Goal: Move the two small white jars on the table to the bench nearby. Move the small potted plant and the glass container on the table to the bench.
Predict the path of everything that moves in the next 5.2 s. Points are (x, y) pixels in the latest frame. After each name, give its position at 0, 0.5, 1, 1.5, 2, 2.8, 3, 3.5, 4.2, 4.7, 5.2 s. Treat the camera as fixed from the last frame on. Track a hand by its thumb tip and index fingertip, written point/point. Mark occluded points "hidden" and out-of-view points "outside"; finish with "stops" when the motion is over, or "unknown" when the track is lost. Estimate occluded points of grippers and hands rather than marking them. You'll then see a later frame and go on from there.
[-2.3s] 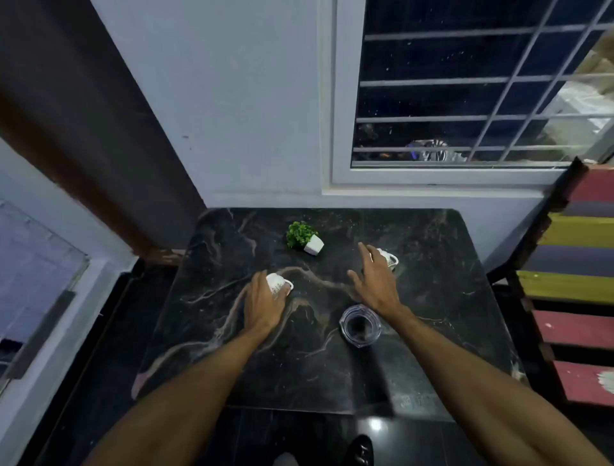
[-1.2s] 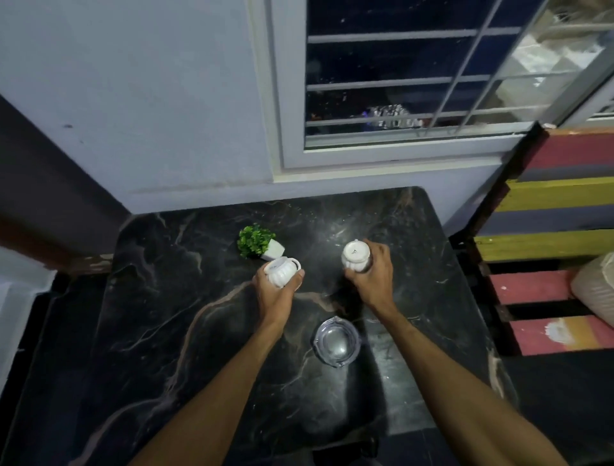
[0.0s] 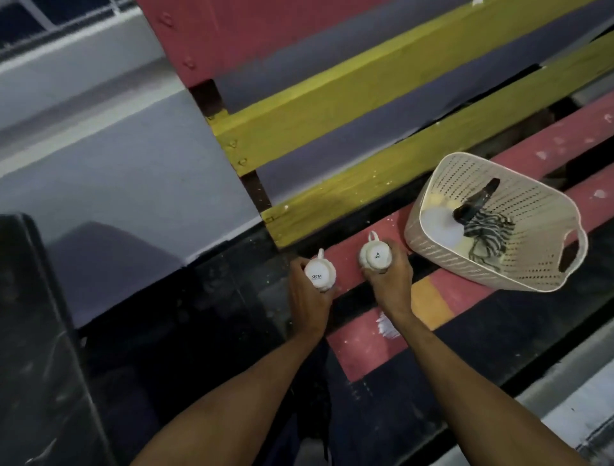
small potted plant: outside outside outside outside outside outside outside outside (346, 374) (371, 340) (372, 346)
clear glass container: outside outside outside outside outside outside outside outside (425, 357) (412, 319) (412, 321)
left hand: (343, 290)/(312, 266) (349, 285)/(319, 259) (263, 342)/(216, 292) outside outside outside outside outside (353, 398)/(341, 395) (370, 354)/(364, 340) (378, 370)/(355, 337)
right hand: (362, 267)/(378, 246) (361, 271)/(379, 242) (297, 318)/(330, 277) outside outside outside outside outside (463, 383)/(453, 367) (441, 334)/(437, 323) (433, 331)/(441, 319)

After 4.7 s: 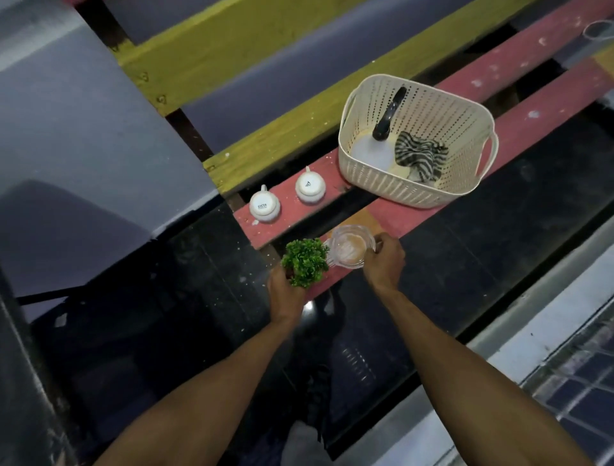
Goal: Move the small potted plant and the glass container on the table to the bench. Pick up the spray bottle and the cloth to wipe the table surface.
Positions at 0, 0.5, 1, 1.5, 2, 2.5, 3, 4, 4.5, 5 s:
white spray bottle with black nozzle: (377, 142) (377, 142) (377, 142) (377, 142) (380, 140) (338, 90) outside outside outside outside
black and white striped cloth: (420, 156) (420, 156) (420, 156) (420, 156) (416, 148) (419, 80) (33, 209) outside outside outside
left hand: (307, 277)/(301, 265) (313, 290)/(293, 264) (301, 272)/(283, 233) (387, 154)/(361, 112) (391, 137)/(385, 130) (350, 46)/(343, 69) outside outside outside outside
right hand: (375, 253)/(372, 244) (365, 250)/(375, 240) (395, 250)/(413, 229) (439, 155)/(449, 133) (411, 172)/(415, 147) (428, 104)/(418, 90) (64, 242)/(49, 185) outside outside outside

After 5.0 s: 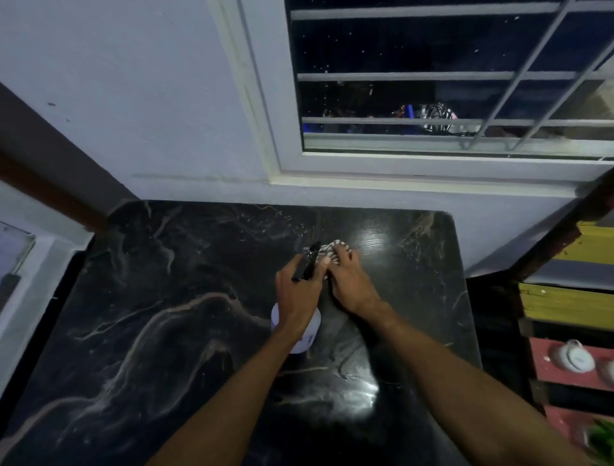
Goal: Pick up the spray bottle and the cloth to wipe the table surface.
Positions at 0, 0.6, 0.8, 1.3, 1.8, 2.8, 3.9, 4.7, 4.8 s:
white spray bottle with black nozzle: (300, 307) (219, 272) (222, 272) (321, 283) (376, 282) (145, 279) (49, 279) (79, 321) (87, 333)
black and white striped cloth: (333, 253) (308, 212) (274, 226) (417, 246) (425, 225) (237, 221) (104, 213) (193, 235) (202, 239)
left hand: (323, 259)/(321, 270) (244, 227)/(241, 244) (249, 225)/(247, 238) (359, 248)/(344, 262) (409, 241)/(398, 261) (180, 230)/(166, 248) (61, 223)/(67, 235) (106, 262)/(106, 284) (111, 273)/(114, 294)
right hand: (336, 275)/(323, 254) (310, 232)/(308, 212) (278, 248)/(266, 232) (423, 269)/(418, 245) (426, 244)/(418, 222) (242, 239)/(235, 221) (111, 225)/(105, 218) (203, 253)/(193, 236) (215, 255)/(205, 237)

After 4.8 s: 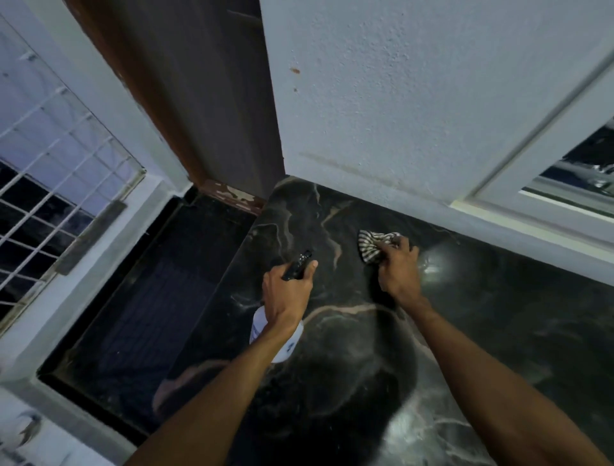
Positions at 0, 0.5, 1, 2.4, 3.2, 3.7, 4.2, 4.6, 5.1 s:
white spray bottle with black nozzle: (282, 313) (265, 382) (209, 406) outside outside (128, 441) (176, 378) (228, 418) outside
black and white striped cloth: (375, 245) (316, 270) (253, 268) (264, 410) (174, 395) (210, 303) (241, 297) (328, 341) (392, 394)
left hand: (316, 260)/(308, 281) (289, 311)/(282, 333) (229, 331)/(227, 347) outside (165, 436)/(165, 461) (154, 368)/(148, 392) (213, 319)/(205, 337) (273, 360)/(257, 386) (326, 454)/outside
right hand: (389, 267)/(378, 244) (333, 282)/(315, 267) (269, 286)/(252, 270) (292, 432)/(263, 412) (203, 406)/(170, 402) (227, 327)/(207, 304) (258, 320)/(238, 296) (343, 375)/(328, 339) (403, 433)/(391, 390)

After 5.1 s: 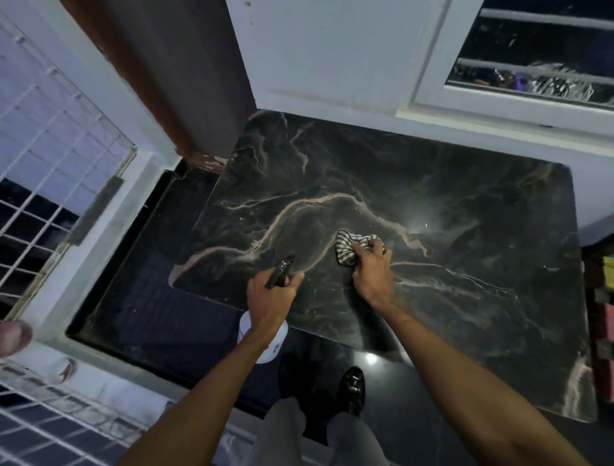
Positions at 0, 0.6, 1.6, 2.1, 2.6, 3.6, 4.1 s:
white spray bottle with black nozzle: (267, 318) (235, 337) (385, 380) (416, 395) (327, 340) (227, 220) (237, 204)
black and white striped cloth: (353, 246) (359, 286) (471, 355) (578, 375) (402, 285) (313, 173) (290, 169)
left hand: (301, 274)/(286, 295) (273, 297)/(258, 315) (437, 357)/(416, 368) (464, 369)/(443, 385) (367, 297)/(350, 316) (258, 186)/(246, 200) (263, 167)/(260, 180)
right hand: (363, 271)/(353, 244) (359, 318)/(357, 286) (480, 390)/(472, 351) (569, 407)/(573, 374) (403, 316)/(395, 281) (315, 195)/(312, 176) (301, 187)/(289, 167)

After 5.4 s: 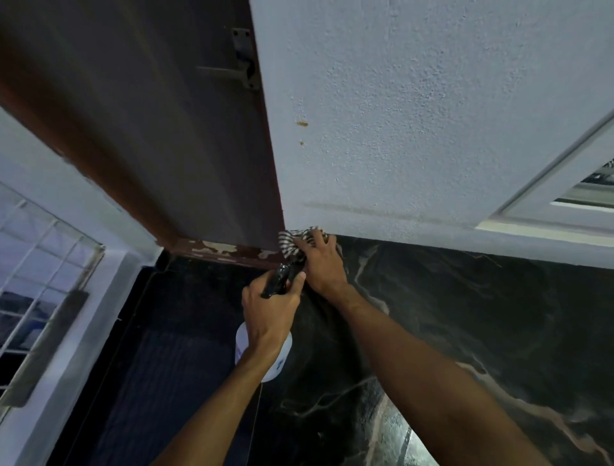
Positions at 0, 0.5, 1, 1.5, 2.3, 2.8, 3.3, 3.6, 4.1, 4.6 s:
white spray bottle with black nozzle: (269, 331) (320, 331) (394, 371) (532, 374) (588, 371) (574, 460) outside outside outside outside
black and white striped cloth: (299, 242) (369, 275) (486, 315) (574, 292) outside (604, 327) (456, 333) (472, 364) (571, 437) outside
left hand: (303, 274)/(297, 287) (358, 277)/(350, 293) (433, 318)/(423, 339) (555, 319)/(560, 343) (606, 319)/(604, 341) (580, 383)/(595, 424) (472, 445)/outside outside outside outside
right hand: (303, 260)/(297, 238) (381, 307)/(365, 272) (502, 351)/(484, 311) (592, 323)/(573, 292) outside/(613, 289) outside/(597, 326) (471, 364)/(447, 332) (501, 402)/(471, 361) outside/(560, 435) outside

